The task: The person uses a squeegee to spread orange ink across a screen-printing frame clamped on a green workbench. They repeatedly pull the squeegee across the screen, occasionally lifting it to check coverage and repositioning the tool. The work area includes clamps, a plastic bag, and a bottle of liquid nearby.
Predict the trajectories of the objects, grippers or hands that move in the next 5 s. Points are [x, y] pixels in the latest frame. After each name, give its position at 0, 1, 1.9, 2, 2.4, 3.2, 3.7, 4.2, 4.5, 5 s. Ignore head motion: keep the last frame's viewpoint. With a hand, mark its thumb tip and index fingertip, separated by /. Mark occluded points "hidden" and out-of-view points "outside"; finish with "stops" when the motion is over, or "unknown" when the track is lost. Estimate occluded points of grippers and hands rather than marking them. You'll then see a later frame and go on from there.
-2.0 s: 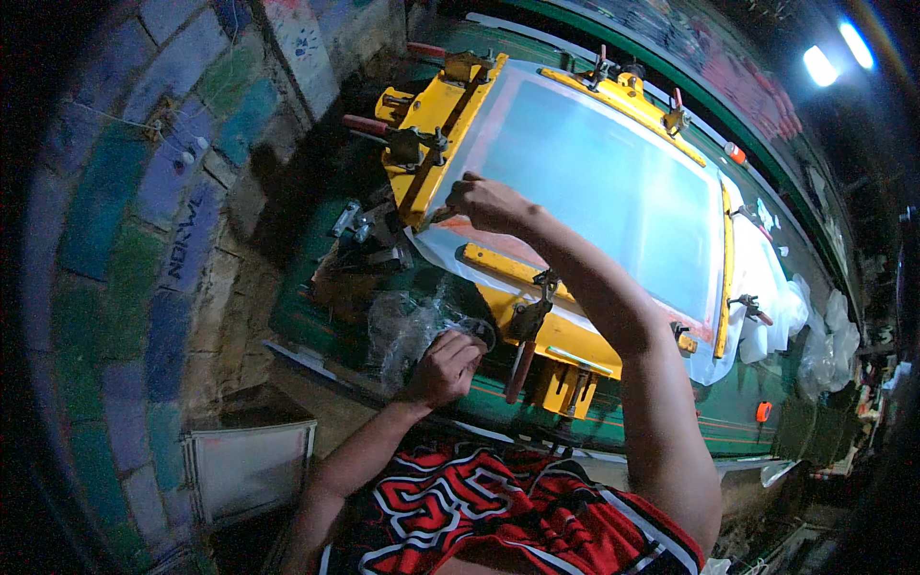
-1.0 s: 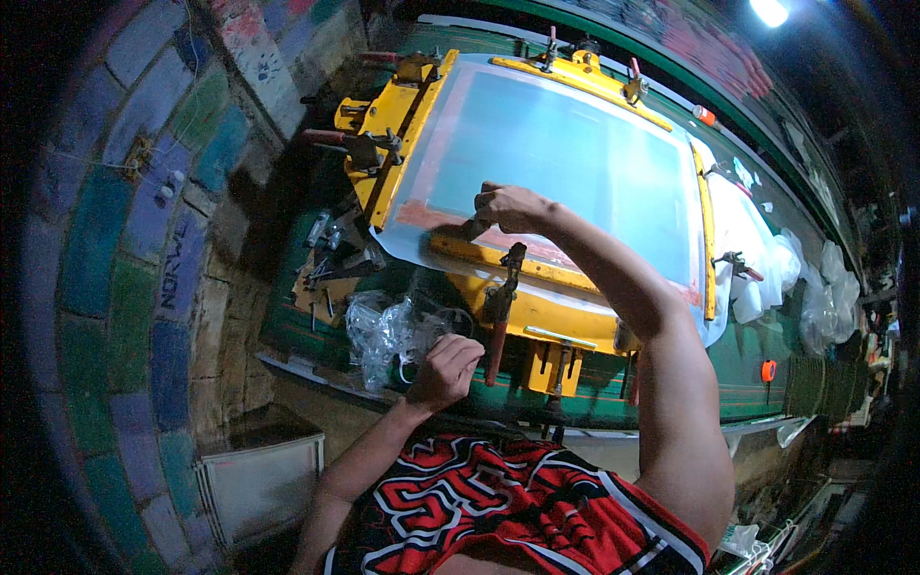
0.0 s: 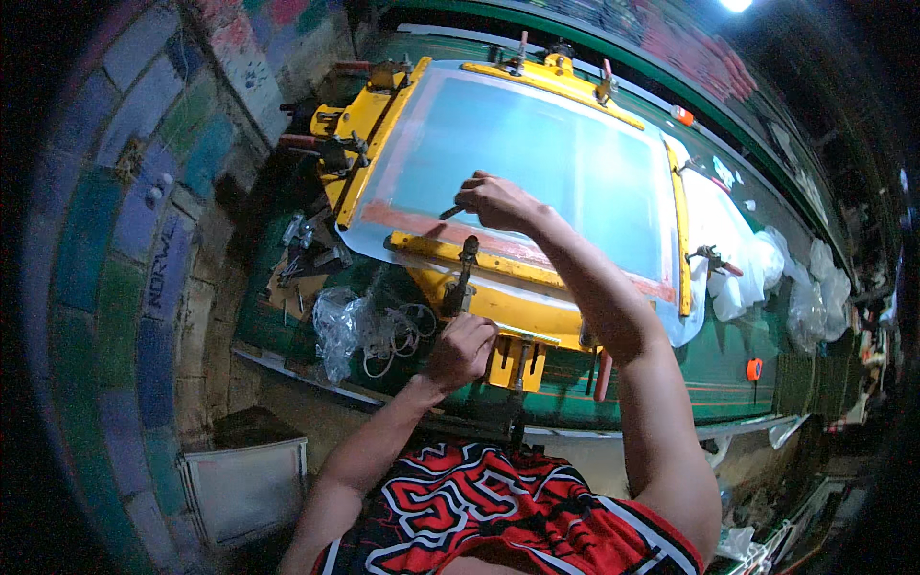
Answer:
small brown squeegee: [451, 213] [458, 232] [484, 236] [476, 237] [581, 260] [541, 236] [502, 242] [583, 249] [527, 248] [643, 272]
left hand: [489, 341]/[491, 334] [486, 339]/[490, 333] [480, 336]/[485, 329] [479, 336]/[484, 330] [475, 336]/[481, 327] stops
right hand: [471, 207]/[467, 207] [481, 220]/[459, 230] [509, 223]/[498, 223] [500, 226]/[488, 226] [595, 262]/[582, 266] [560, 231]/[548, 234] [521, 240]/[504, 249] [586, 250]/[584, 247] [546, 243]/[527, 252] [655, 272]/[644, 268]

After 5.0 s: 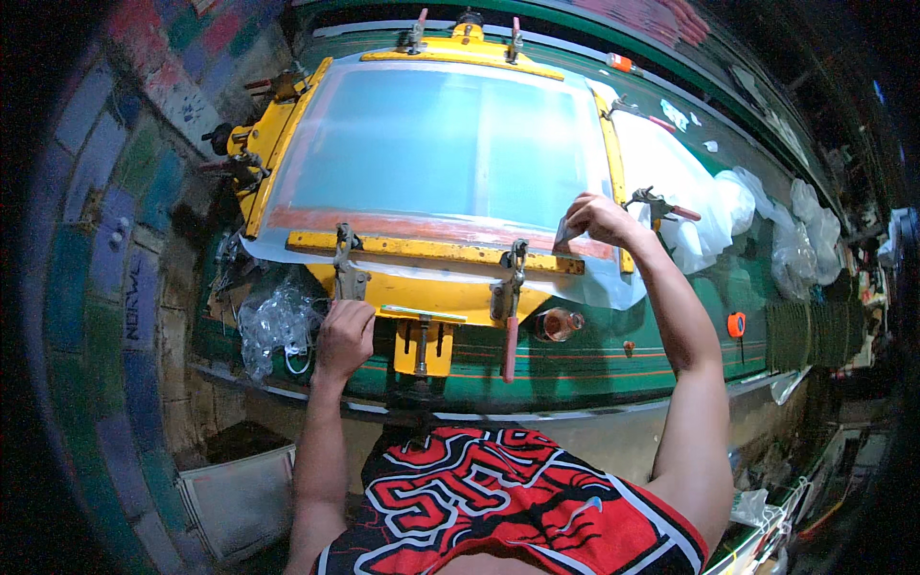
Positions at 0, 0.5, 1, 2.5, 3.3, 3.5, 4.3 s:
small brown squeegee: [568, 230] [543, 294] [624, 257] [624, 273] [493, 327] [470, 335] [251, 373]
bottle of orange liquid: [558, 325] [558, 325] [558, 325] [558, 325] [558, 325] [564, 320] [311, 364]
left hand: [370, 318]/[370, 312] [496, 348]/[501, 344] [527, 359]/[531, 350] [549, 346]/[548, 337] [485, 322]/[498, 318] [457, 327]/[466, 323] [247, 385]/[247, 361]
right hand: [582, 228]/[567, 225] [559, 321]/[560, 293] [626, 267]/[630, 256] [632, 283]/[634, 280] [532, 337]/[562, 312] [543, 329]/[568, 310] [335, 376]/[361, 324]

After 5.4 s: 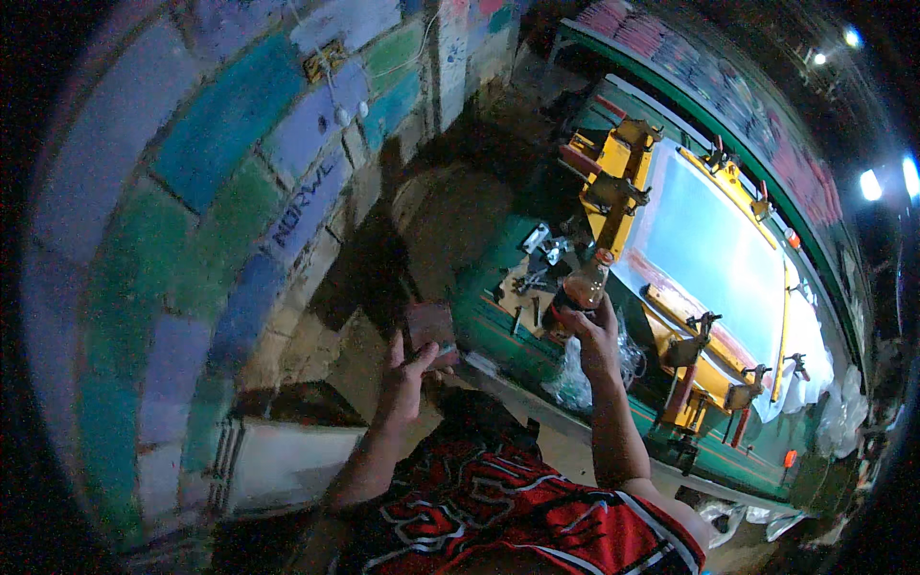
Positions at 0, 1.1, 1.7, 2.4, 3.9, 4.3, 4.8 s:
small brown squeegee: [430, 332] [455, 251] [488, 159] [620, 136] [635, 148] [642, 146] [643, 146]
bottle of orange liquid: [581, 292] [615, 263] [605, 269] [700, 206] [692, 150] stops
left hand: [431, 344]/[421, 320] [449, 248]/[447, 236] [481, 157]/[486, 158] [610, 135]/[616, 130] [625, 137]/[638, 142] [634, 142]/[638, 142] [635, 142]/[640, 142]
right hand: [569, 311]/[580, 283] [594, 291]/[620, 286] [580, 290]/[610, 310] [679, 231]/[708, 241] [693, 183]/[703, 174] stops

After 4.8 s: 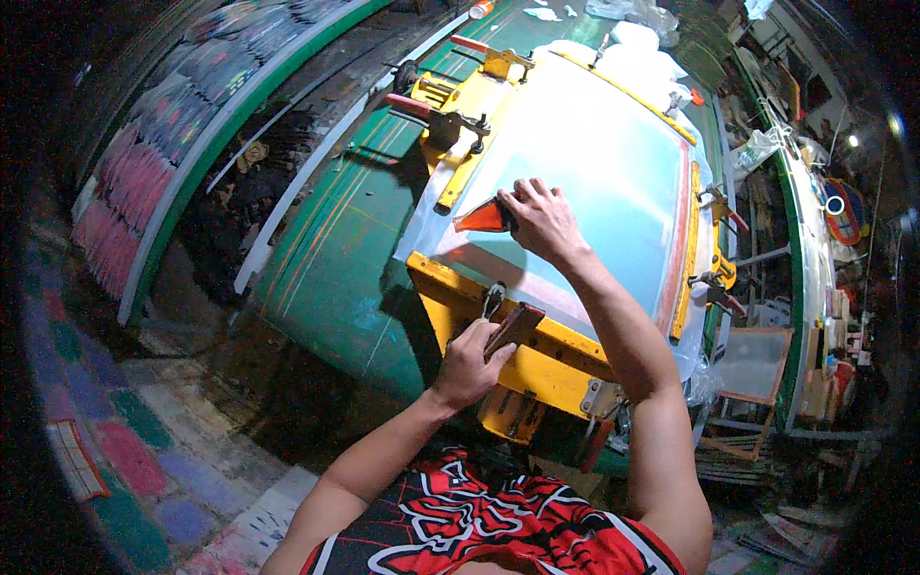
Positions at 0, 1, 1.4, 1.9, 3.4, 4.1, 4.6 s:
small brown squeegee: [513, 329] [515, 328] [515, 328] [511, 329] [643, 306] [645, 322] [645, 330]
bottle of orange liquid: [487, 217] [484, 218] [481, 217] [524, 243] [666, 355] [683, 353] [707, 339]
left hand: [509, 345]/[502, 333] [510, 346]/[503, 332] [510, 346]/[503, 332] [505, 345]/[499, 331] [623, 311]/[632, 302] [629, 316]/[638, 311] [631, 321]/[635, 316]
right hand: [513, 216]/[505, 195] [515, 219]/[500, 194] [511, 221]/[498, 194] [550, 246]/[542, 222] [653, 373]/[676, 350] [663, 369]/[682, 351] [684, 344]/[700, 326]

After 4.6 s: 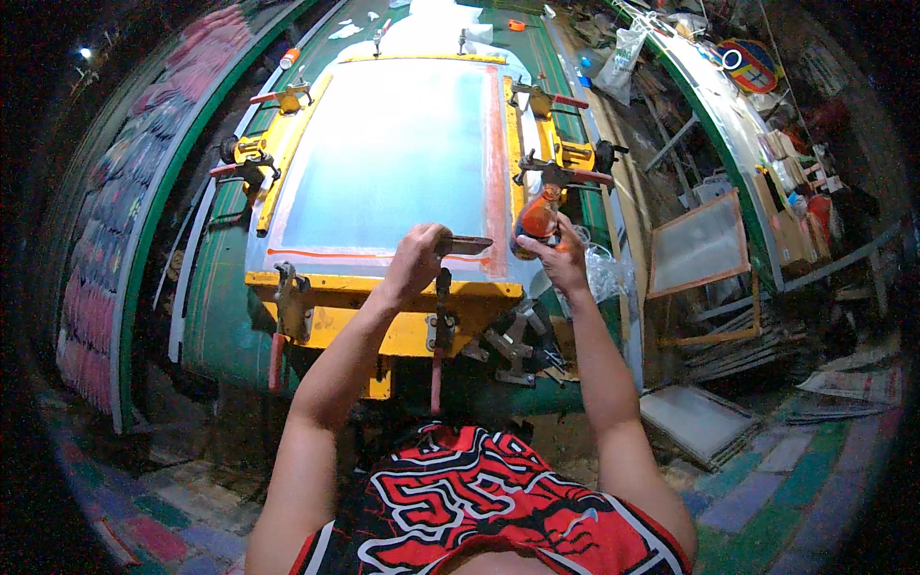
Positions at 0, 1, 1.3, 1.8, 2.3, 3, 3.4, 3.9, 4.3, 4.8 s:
small brown squeegee: [466, 246] [462, 245] [467, 244] [483, 229] [478, 234] [481, 248] [488, 248] [462, 237] [469, 248] [480, 240]
bottle of orange liquid: [538, 220] [448, 189] stops
left hand: [443, 244]/[445, 238] [450, 251]/[456, 237] [449, 254]/[458, 236] [414, 253]/[418, 234] [440, 332]/[439, 305] [449, 332]/[448, 314] [449, 337]/[448, 319] [407, 346]/[402, 324] [413, 349]/[411, 330] [396, 349]/[392, 330]
right hand: [518, 240]/[538, 214] [474, 236]/[466, 206] [458, 252]/[455, 230] [494, 229]/[491, 207] [486, 232]/[482, 213] [491, 244]/[487, 231] [496, 247]/[489, 234] [464, 237]/[465, 215] [470, 246]/[470, 226] [486, 239]/[485, 223]

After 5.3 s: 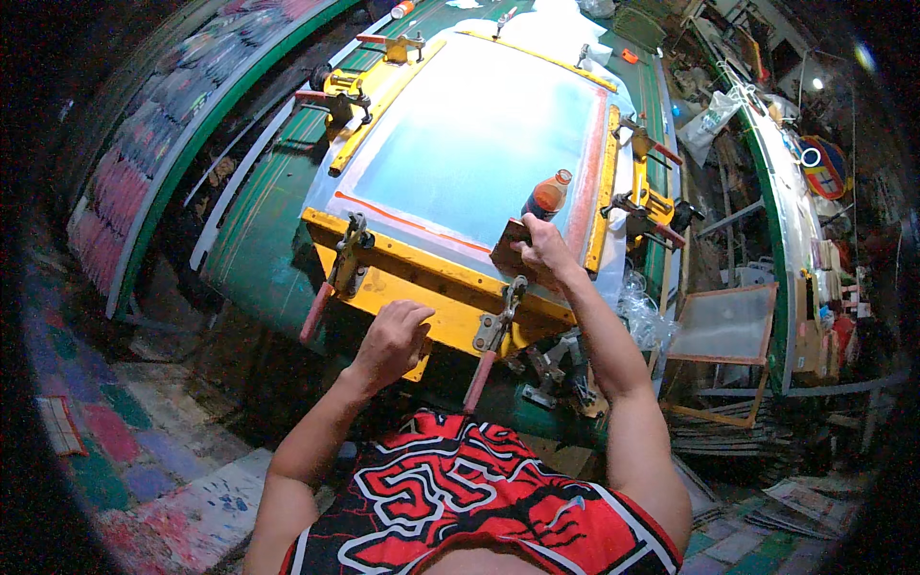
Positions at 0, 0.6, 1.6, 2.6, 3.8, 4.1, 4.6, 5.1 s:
small brown squeegee: [510, 246] [534, 259] [501, 247] [475, 236] [450, 225] [453, 217] [422, 215] [422, 210]
left hand: [424, 330]/[430, 313] [409, 316]/[417, 300] [364, 295]/[367, 283] [367, 295]/[368, 283] stops
right hand: [516, 242]/[524, 227] [544, 259]/[546, 242] [509, 249]/[514, 231] [477, 234]/[488, 222] [451, 228]/[463, 211] [453, 219]/[464, 202] [422, 215]/[435, 198] [423, 211]/[433, 194]

